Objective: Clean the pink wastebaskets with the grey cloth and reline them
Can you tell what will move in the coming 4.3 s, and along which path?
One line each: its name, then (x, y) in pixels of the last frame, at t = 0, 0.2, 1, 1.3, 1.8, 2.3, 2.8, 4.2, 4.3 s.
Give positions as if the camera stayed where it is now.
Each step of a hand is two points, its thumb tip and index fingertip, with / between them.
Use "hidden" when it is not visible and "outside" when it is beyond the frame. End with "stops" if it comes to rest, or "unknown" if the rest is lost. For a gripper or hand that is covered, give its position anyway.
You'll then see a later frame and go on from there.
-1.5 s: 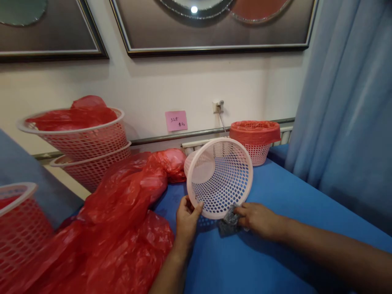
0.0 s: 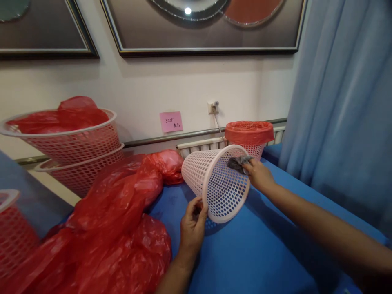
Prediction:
pink perforated wastebasket: (217, 181) (218, 181) (216, 183) (217, 174) (214, 182) (215, 172) (213, 184) (213, 176) (217, 180)
grey cloth: (239, 164) (231, 191) (249, 178) (188, 203) (251, 184) (213, 228) (233, 142) (237, 223) (238, 238)
left hand: (207, 207)/(203, 198) (208, 207)/(203, 199) (206, 208)/(201, 195) (207, 213)/(207, 205) (207, 209)/(204, 196) (199, 208)/(207, 200) (208, 211)/(205, 197) (201, 206)/(195, 194) (205, 210)/(200, 196)
right hand: (246, 173)/(238, 168) (240, 199)/(233, 193) (254, 183)/(256, 174) (212, 214)/(198, 210) (253, 184)/(250, 180) (214, 218)/(208, 211) (238, 142)/(232, 135) unknown

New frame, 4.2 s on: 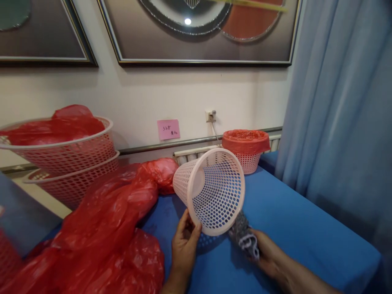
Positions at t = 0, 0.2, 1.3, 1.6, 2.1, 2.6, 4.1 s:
pink perforated wastebasket: (211, 189) (214, 194) (215, 193) (202, 171) (209, 181) stops
grey cloth: (235, 246) (236, 263) (255, 197) (259, 210) (255, 239) stops
red plastic bin liner: (129, 263) (129, 263) (129, 263) (129, 263) (129, 263) (129, 263) (169, 264)
left hand: (198, 223)/(192, 208) (202, 226)/(197, 210) (195, 218)/(187, 204) (177, 188)/(170, 181) (181, 181)/(178, 182) outside outside/(112, 293)

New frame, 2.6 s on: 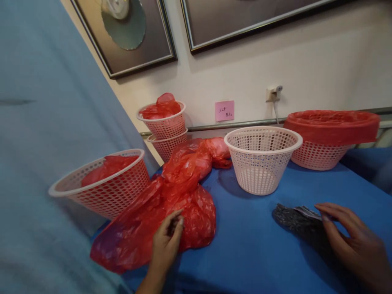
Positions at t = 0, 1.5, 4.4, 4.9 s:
red plastic bin liner: (187, 212) (221, 202) (273, 123) (269, 127)
left hand: (179, 222)/(176, 214) (194, 220)/(186, 206) (274, 104)/(279, 106) (275, 106)/(271, 90)
right hand: (320, 220)/(313, 209) (254, 187)/(245, 191) unknown

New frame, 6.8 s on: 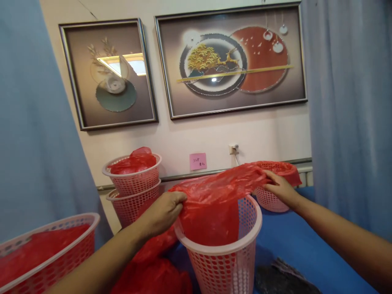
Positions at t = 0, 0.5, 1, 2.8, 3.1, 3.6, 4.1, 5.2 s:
red plastic bin liner: (214, 206) (218, 212) (219, 213) (221, 224) (220, 224) (220, 228) (221, 225) (216, 228)
left hand: (178, 208)/(179, 214) (181, 210)/(190, 205) (196, 207)/(198, 210) (196, 190)/(194, 189) (196, 191)/(193, 191) (198, 203)/(199, 206) (182, 217)/(187, 211) unknown
right hand: (261, 187)/(253, 172) (248, 190)/(248, 196) (250, 199)/(252, 201) (232, 185)/(234, 185) (232, 188)/(237, 191) unknown

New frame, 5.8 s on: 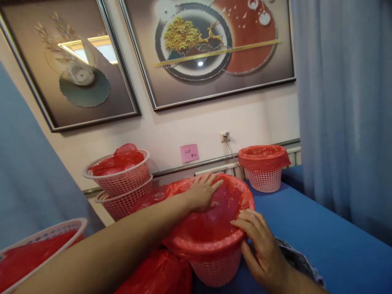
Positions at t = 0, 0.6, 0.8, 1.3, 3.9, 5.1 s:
pink perforated wastebasket: (211, 237) (207, 238) (207, 238) (205, 244) (211, 231) (211, 231)
red plastic bin liner: (210, 216) (206, 206) (199, 208) (198, 219) (205, 210) (209, 211)
left hand: (218, 209)/(224, 190) (209, 230)/(212, 206) (194, 254)/(198, 229) (176, 256)/(178, 231) (182, 252)/(178, 240) (182, 250)/(178, 243)
right hand: (246, 239)/(231, 226) (253, 217)/(252, 200) (243, 218)/(233, 209) (232, 229)/(237, 230) (241, 225)/(250, 230) (242, 233)/(246, 229)

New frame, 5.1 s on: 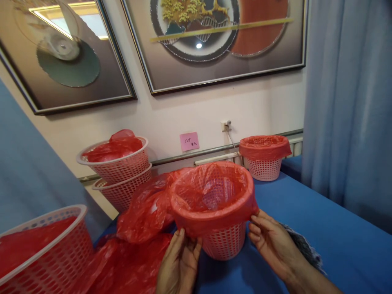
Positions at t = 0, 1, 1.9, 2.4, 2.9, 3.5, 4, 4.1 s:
left hand: (187, 234)/(184, 228) (197, 239)/(193, 226) (187, 228)/(185, 222) (189, 225)/(188, 219) (185, 222)/(183, 220) (167, 206)/(162, 201) (167, 204)/(166, 194) (175, 211)/(164, 198)
right hand: (249, 216)/(251, 213) (244, 208)/(249, 212) (256, 200)/(258, 182) (255, 194)/(249, 196) (255, 191)/(253, 196) (256, 187)/(257, 193) (258, 192)/(261, 178) (260, 206)/(266, 187)

